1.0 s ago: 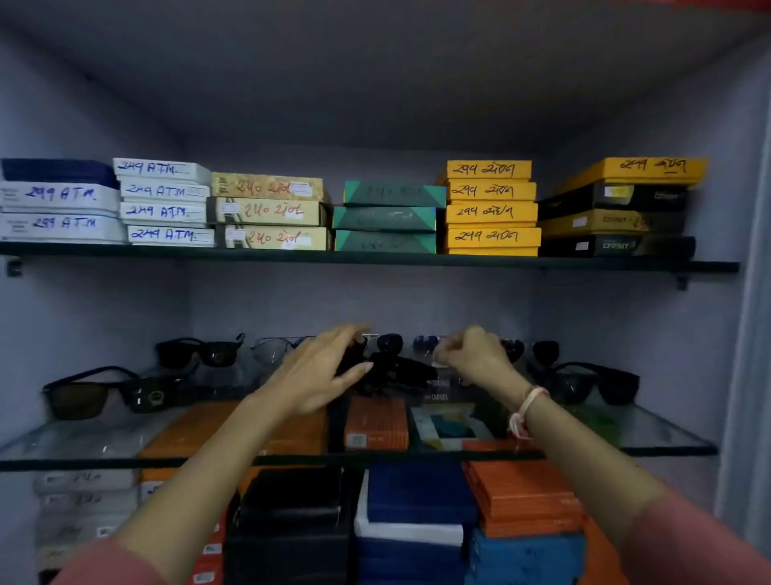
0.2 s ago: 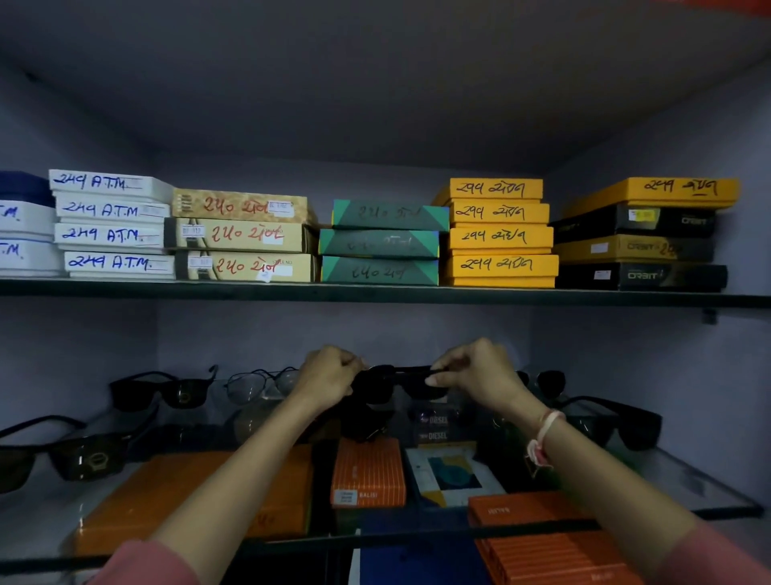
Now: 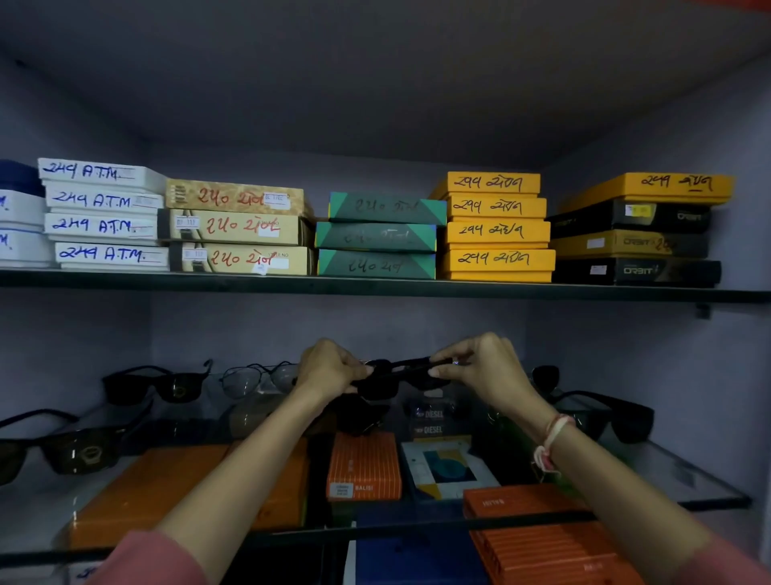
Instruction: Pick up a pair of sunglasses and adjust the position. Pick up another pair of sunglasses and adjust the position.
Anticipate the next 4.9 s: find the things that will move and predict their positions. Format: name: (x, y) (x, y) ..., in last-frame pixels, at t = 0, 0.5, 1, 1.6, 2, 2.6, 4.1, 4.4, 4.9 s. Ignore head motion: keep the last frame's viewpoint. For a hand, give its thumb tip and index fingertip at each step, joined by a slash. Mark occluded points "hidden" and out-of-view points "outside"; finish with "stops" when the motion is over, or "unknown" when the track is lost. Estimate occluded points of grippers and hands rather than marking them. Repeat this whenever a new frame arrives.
black sunglasses: (402, 378) (437, 375) (466, 401) (481, 421) (451, 424) stops
brown-tinted rectangular sunglasses: (359, 414) (359, 414) (359, 414) (359, 414) (359, 414) (357, 407) (360, 395) (363, 410) (360, 424)
left hand: (375, 372)/(365, 370) (399, 351)/(378, 351) (417, 377)/(408, 384) (436, 396)/(419, 401) (353, 373)/(324, 376) (267, 405)/(245, 390) (314, 374)/(293, 378) (321, 389)/(304, 396) (316, 401)/(302, 409)
right hand: (431, 372)/(435, 360) (467, 366)/(479, 372) (495, 378)/(525, 380) (520, 392)/(537, 391) (421, 367)/(443, 366) (359, 413)/(385, 394) (395, 366)/(412, 369) (394, 381)/(415, 387) (402, 393)/(406, 398)

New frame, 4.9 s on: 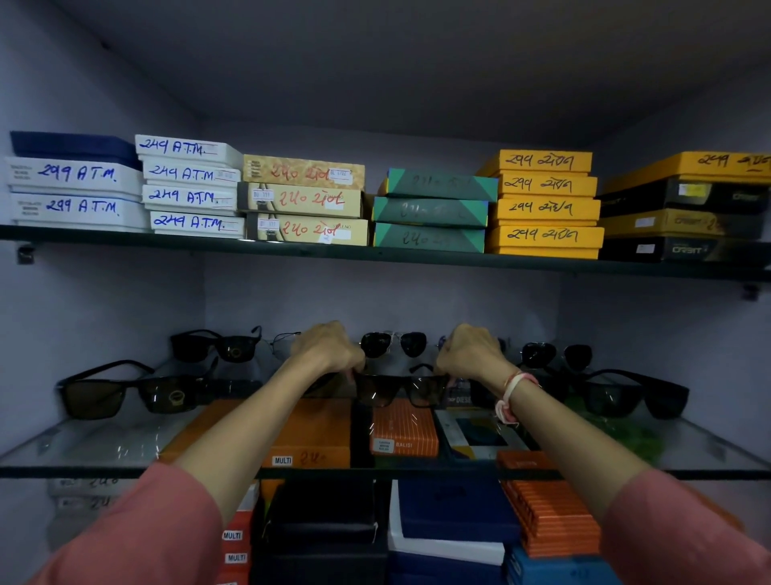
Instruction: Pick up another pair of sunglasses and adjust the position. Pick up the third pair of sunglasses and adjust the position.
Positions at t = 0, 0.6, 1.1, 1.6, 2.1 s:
dark brown-framed sunglasses: (316, 386) (309, 373) (310, 362) (313, 346) (318, 360)
left hand: (364, 365)/(351, 371) (323, 377)/(295, 367) (260, 352)/(269, 349) (248, 345)/(230, 328) (237, 334)/(227, 338)
right hand: (443, 361)/(447, 366) (405, 338)/(426, 338) (312, 345)/(313, 333) (305, 332)/(315, 328) (332, 334)/(340, 342)

